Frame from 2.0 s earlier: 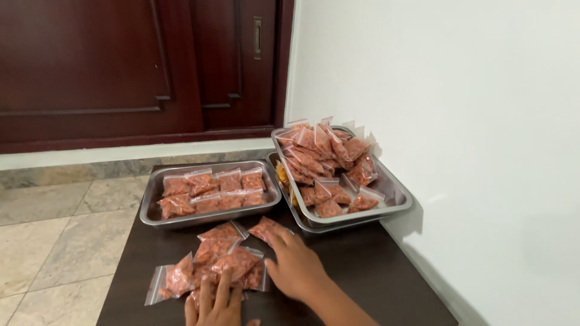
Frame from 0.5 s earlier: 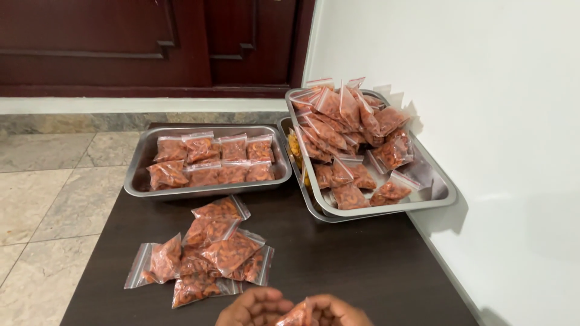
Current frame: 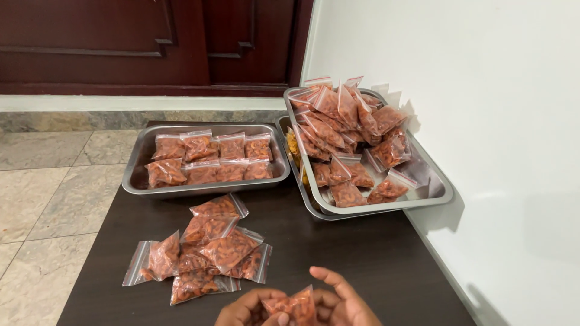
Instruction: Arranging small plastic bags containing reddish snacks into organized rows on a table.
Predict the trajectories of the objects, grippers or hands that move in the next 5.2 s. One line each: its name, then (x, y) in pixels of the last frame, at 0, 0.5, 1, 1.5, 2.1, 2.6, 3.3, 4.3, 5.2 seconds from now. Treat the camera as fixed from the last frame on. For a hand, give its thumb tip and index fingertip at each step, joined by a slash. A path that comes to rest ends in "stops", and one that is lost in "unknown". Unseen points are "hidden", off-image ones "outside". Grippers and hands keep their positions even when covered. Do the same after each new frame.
small zip bag of reddish snacks: (293, 307) (293, 308) (305, 297) (319, 289) (368, 259) (386, 249) stops
small zip bag of reddish snacks: (253, 264) (253, 264) (253, 264) (253, 264) (253, 264) (253, 301) (278, 320) (307, 304) (304, 304)
small zip bag of reddish snacks: (230, 249) (230, 249) (230, 249) (230, 249) (230, 249) (235, 272) (219, 275) stops
left hand: (289, 315)/(285, 298) (281, 310)/(282, 300) (294, 318)/(278, 288) (252, 296)/(249, 273) (265, 319)/(251, 295) (250, 309)/(238, 300) (273, 321)/(280, 301) (296, 320)/(287, 301) (296, 325)/(306, 320)
right hand: (321, 325)/(313, 270) (298, 320)/(316, 266) (315, 315)/(324, 293) (335, 308)/(328, 294) (369, 291)/(370, 278) (382, 280)/(383, 261) outside/(291, 309) (309, 321)/(299, 318) outside/(299, 302)

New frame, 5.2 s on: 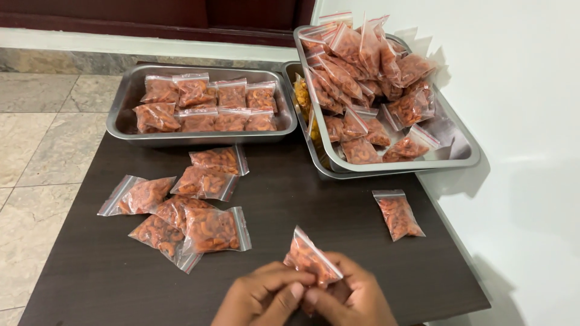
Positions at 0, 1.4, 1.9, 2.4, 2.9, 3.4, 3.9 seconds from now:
small zip bag of reddish snacks: (311, 264) (303, 257) (313, 255) (347, 277) (430, 279) (428, 272) (428, 272)
small zip bag of reddish snacks: (217, 229) (217, 229) (217, 229) (225, 231) (222, 227) (243, 233) (316, 272)
left hand: (301, 284)/(310, 280) (293, 289)/(259, 224) (232, 259)/(221, 218) (213, 252)/(209, 238) (208, 246)/(203, 242) (223, 246)/(222, 247) (301, 283)/(311, 276)
right hand: (307, 291)/(303, 261) (318, 276)/(335, 272) (336, 269)/(335, 253) (352, 309)/(349, 301) (433, 297)/(427, 302) (378, 293)/(379, 281) (317, 284)/(321, 273)

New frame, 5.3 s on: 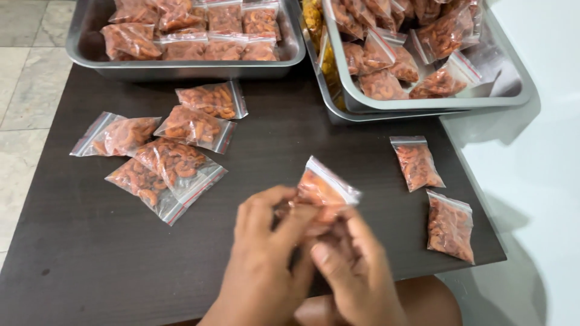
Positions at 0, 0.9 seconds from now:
small zip bag of reddish snacks: (323, 195) (292, 206)
left hand: (310, 243)/(320, 215) (295, 225)/(275, 232)
right hand: (321, 245)/(318, 206) (339, 220)/(357, 231)

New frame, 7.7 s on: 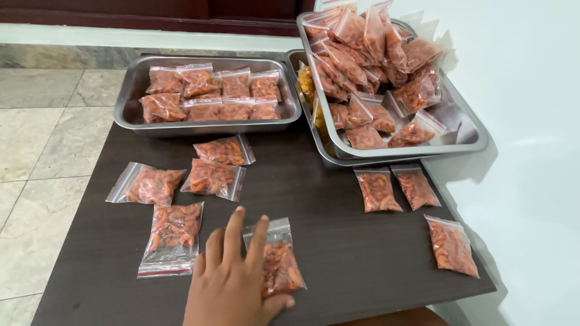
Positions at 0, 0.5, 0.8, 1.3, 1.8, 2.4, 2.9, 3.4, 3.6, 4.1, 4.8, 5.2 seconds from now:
small zip bag of reddish snacks: (275, 260) (271, 248) (278, 257) (281, 260) (315, 257) (358, 266) (398, 248) (409, 256) stops
small zip bag of reddish snacks: (172, 235) (172, 235) (172, 235) (172, 235) (172, 235) (176, 237) (185, 241) (301, 282) (333, 246) (306, 248) (318, 254) (295, 247)
left hand: (293, 306)/(264, 218) (260, 278)/(275, 250) (279, 265)/(273, 257) (265, 262)/(274, 257) (266, 294)/(252, 246) (186, 263)/(147, 235) (179, 264)/(159, 245) (269, 294)/(284, 254) (299, 269)/(285, 242) (319, 271)/(326, 264) (306, 271)/(303, 242) (242, 252)/(212, 208)

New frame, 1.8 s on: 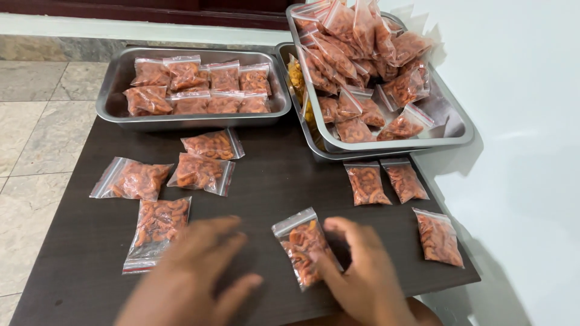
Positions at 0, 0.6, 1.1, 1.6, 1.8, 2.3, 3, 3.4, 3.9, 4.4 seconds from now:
small zip bag of reddish snacks: (305, 247) (348, 255) (387, 237) (398, 244) stops
small zip bag of reddish snacks: (159, 230) (165, 229) (175, 233) (290, 270) (322, 235) (295, 237) (307, 243) (284, 236) (310, 203) (321, 190)
left hand: (256, 283)/(242, 236) (176, 255)/(136, 228) (169, 256)/(148, 237) (259, 283)/(274, 244) (288, 259)/(276, 232) (309, 260)/(316, 253) (296, 260)/(294, 232) (232, 243)/(202, 200) (241, 244)/(219, 201) (239, 244)/(221, 201)
right hand: (316, 255)/(327, 224) (345, 272)/(344, 267) (380, 248)/(380, 238) (298, 279)/(299, 255) (334, 252)/(340, 232) (318, 275)/(311, 253) (324, 249)/(339, 242) (306, 269)/(308, 242) (304, 246)/(310, 219) (316, 229)/(328, 213)

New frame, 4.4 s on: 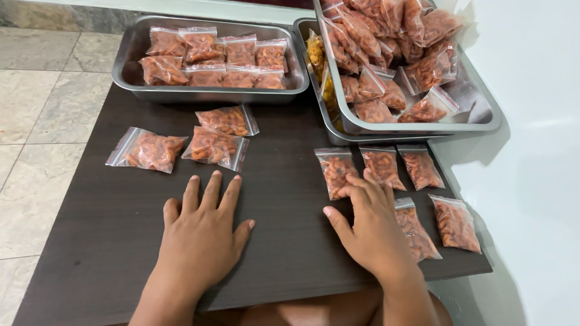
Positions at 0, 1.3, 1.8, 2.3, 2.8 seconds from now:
small zip bag of reddish snacks: (215, 149) (279, 206) (322, 237) (336, 244) (336, 244)
left hand: (251, 222)/(235, 178) (276, 216)/(269, 201) (328, 249)/(312, 213) (300, 252)/(270, 212) (242, 286)/(204, 236)
right hand: (329, 211)/(341, 196) (340, 241)/(328, 213) (330, 247)/(323, 224) (346, 246)/(350, 206) (328, 265)/(329, 270)

